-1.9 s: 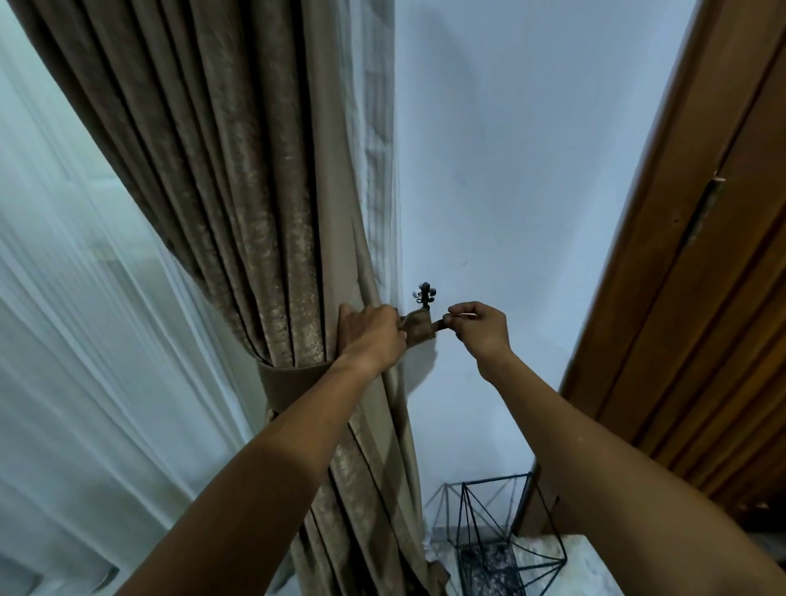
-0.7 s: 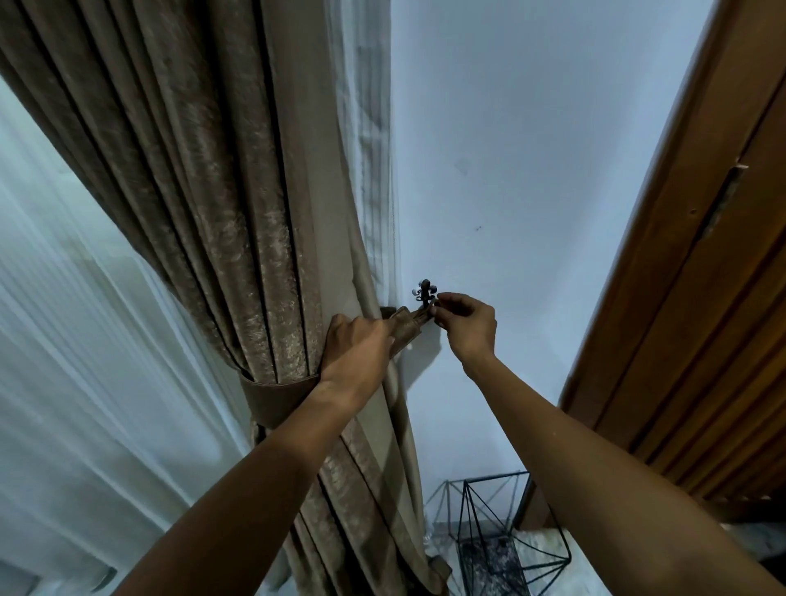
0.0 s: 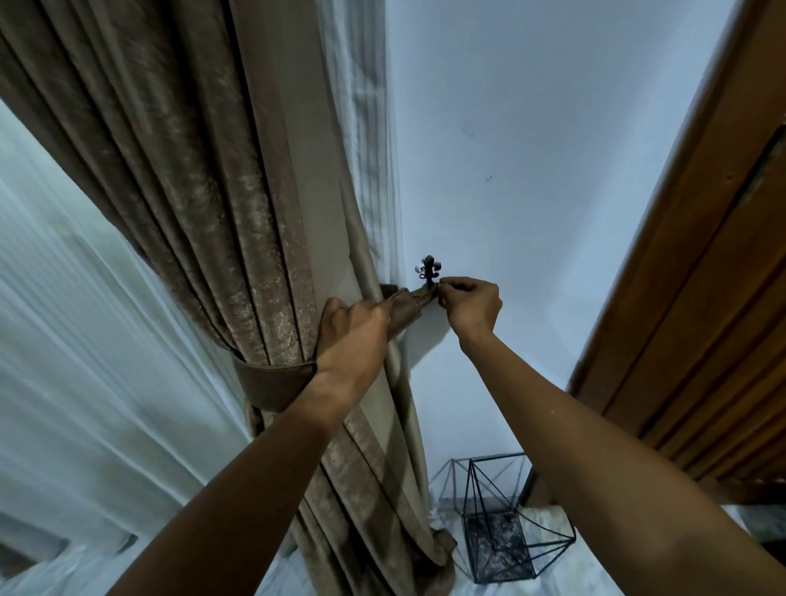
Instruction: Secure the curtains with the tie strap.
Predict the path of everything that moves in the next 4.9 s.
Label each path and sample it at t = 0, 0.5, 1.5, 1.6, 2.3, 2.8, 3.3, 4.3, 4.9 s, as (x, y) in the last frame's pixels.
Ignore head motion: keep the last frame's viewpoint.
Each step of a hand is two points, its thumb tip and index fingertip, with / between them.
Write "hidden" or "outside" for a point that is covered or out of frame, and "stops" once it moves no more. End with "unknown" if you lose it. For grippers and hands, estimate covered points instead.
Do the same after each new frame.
brown curtain tie strap: (327, 364) (323, 365) (335, 361) (346, 361) (391, 403) (415, 380) (385, 376) (362, 415) (356, 415)
brown curtain: (264, 252) (260, 253) (277, 275) (279, 281) (350, 297) (373, 275) (341, 279) (318, 303) (311, 308)
left hand: (380, 315)/(391, 312) (371, 317)/(382, 307) (344, 373)/(385, 324) (329, 375)/(331, 339) (323, 409)/(313, 341) (357, 371)/(300, 315) (338, 358)/(312, 330) (316, 418)/(291, 367) (313, 420)/(272, 367)
right hand: (441, 289)/(438, 284) (438, 277)/(431, 271) (407, 332)/(420, 319) (370, 353)/(387, 323) (328, 449)/(381, 376) (394, 419)/(440, 353) (349, 407)/(414, 328) (329, 406)/(386, 342) (327, 406)/(380, 344)

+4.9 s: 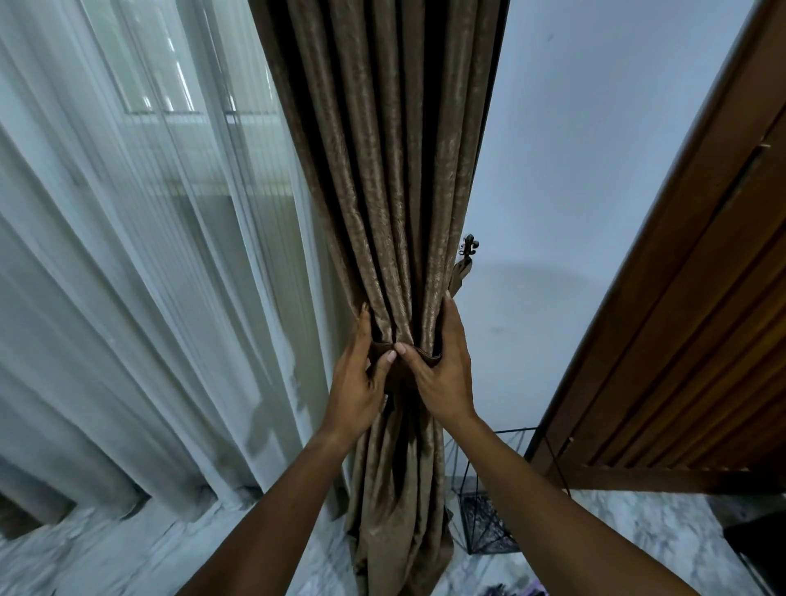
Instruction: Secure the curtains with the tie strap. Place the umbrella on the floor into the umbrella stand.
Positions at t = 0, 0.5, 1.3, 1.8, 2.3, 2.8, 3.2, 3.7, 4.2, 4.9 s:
brown curtain tie strap: (398, 369) (398, 364) (370, 324) (370, 324) (370, 324) (370, 324) (370, 324) (370, 324) (370, 324) hidden
brown curtain: (395, 258) (397, 264) (499, 400) stops
bunch of purple, blue and black umbrellas: (513, 591) (513, 591) (513, 591) (513, 591) outside outside (648, 487) (595, 360) (566, 363) (510, 413)
left hand: (392, 347)/(365, 301) (387, 361)/(365, 320) outside/(532, 567) outside outside outside (633, 497)/(650, 478) (591, 370)/(594, 344) (565, 363)/(562, 346) (517, 440)/(516, 421)
right hand: (402, 338)/(445, 293) (415, 351)/(456, 304) (559, 585)/(578, 574) outside outside outside (645, 490)/(651, 474) (599, 362)/(606, 347) (567, 365)/(575, 355) (518, 416)/(525, 399)

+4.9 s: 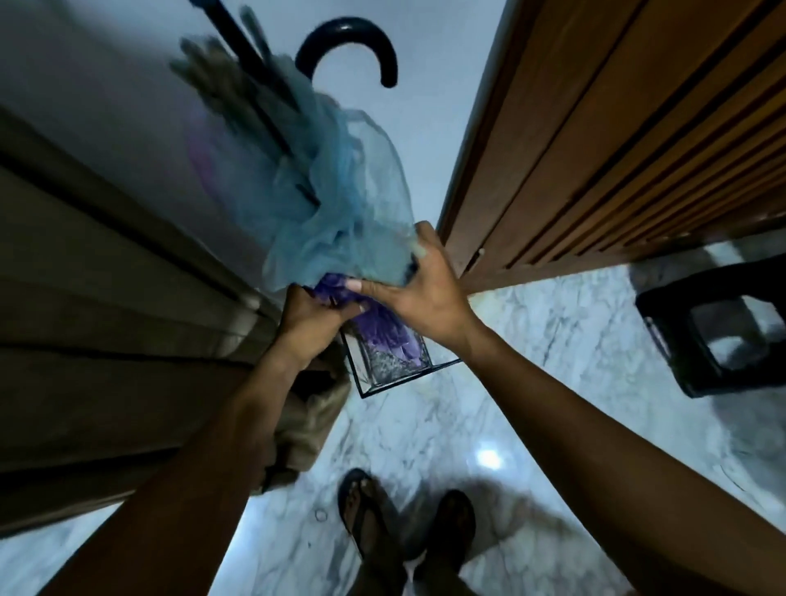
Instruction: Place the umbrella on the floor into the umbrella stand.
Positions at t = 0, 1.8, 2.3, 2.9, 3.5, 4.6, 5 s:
bunch of purple, blue and black umbrellas: (344, 264) (411, 323) (421, 305) (419, 301) (426, 260) (409, 290) (414, 293)
left hand: (369, 306)/(362, 273) (394, 331)/(403, 298) (401, 333)/(409, 294) (397, 310)/(394, 282) (396, 262)/(386, 210) (384, 296)/(400, 271) (390, 297)/(401, 276)
right hand: (342, 280)/(366, 232) (421, 340)/(418, 332) unknown

